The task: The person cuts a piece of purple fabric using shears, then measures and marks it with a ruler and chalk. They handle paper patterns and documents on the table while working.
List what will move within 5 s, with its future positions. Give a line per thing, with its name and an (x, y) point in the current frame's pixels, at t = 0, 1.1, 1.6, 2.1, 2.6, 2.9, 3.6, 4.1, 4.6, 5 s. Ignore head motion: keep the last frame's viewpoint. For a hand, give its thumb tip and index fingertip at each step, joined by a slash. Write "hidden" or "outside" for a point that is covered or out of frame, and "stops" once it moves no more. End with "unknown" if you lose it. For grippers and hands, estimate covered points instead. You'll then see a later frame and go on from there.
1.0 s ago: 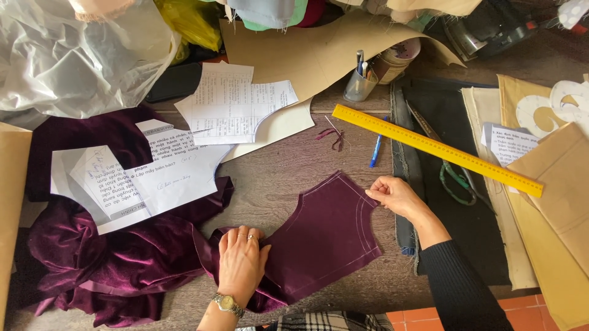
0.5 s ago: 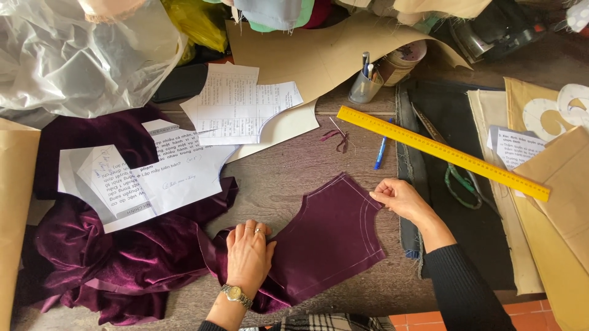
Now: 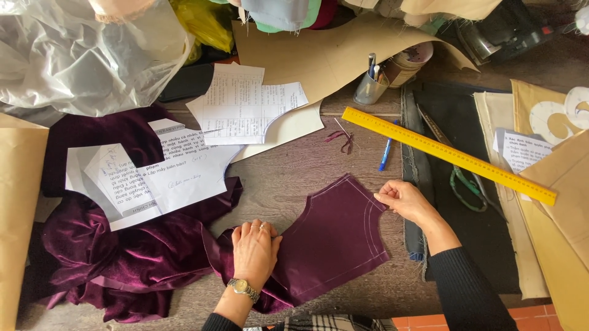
purple fabric piece with chalk lines: (316, 246) (317, 246) (317, 246) (317, 246) (307, 244) (289, 246) (280, 251) stops
left hand: (281, 238)/(273, 237) (283, 239)/(275, 237) (283, 240)/(277, 239) (283, 239)/(277, 241) (270, 242)/(264, 245) (253, 250)/(247, 253) (244, 266)/(238, 256) (251, 271)/(243, 258) stops

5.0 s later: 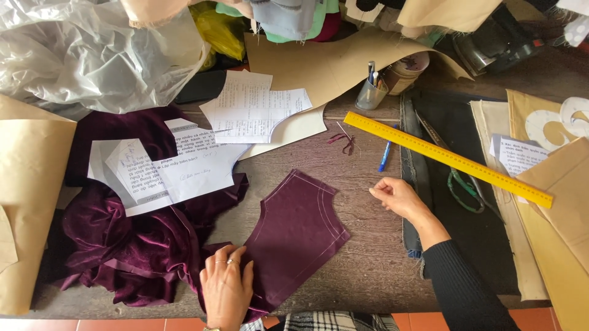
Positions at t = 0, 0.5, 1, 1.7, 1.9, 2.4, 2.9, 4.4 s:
purple fabric piece with chalk lines: (283, 246) (282, 246) (293, 250) stops
white paper pattern with fine print: (253, 109) (253, 109) (253, 109) (253, 109) (253, 109) (253, 109) (253, 109) (364, 244)
left hand: (251, 264)/(242, 249) (219, 288)/(189, 278) (233, 280)/(219, 261) (223, 283)/(214, 269) (222, 280)/(221, 268) (240, 276)/(241, 268) (224, 286)/(223, 277) (350, 327)/(333, 328)
right hand: (369, 192)/(375, 197) (321, 187)/(326, 186) (338, 195)/(342, 196) (328, 178)/(328, 187) (339, 185)/(337, 193) (308, 165)/(305, 167) (267, 129)/(268, 129) (385, 227)/(376, 229)

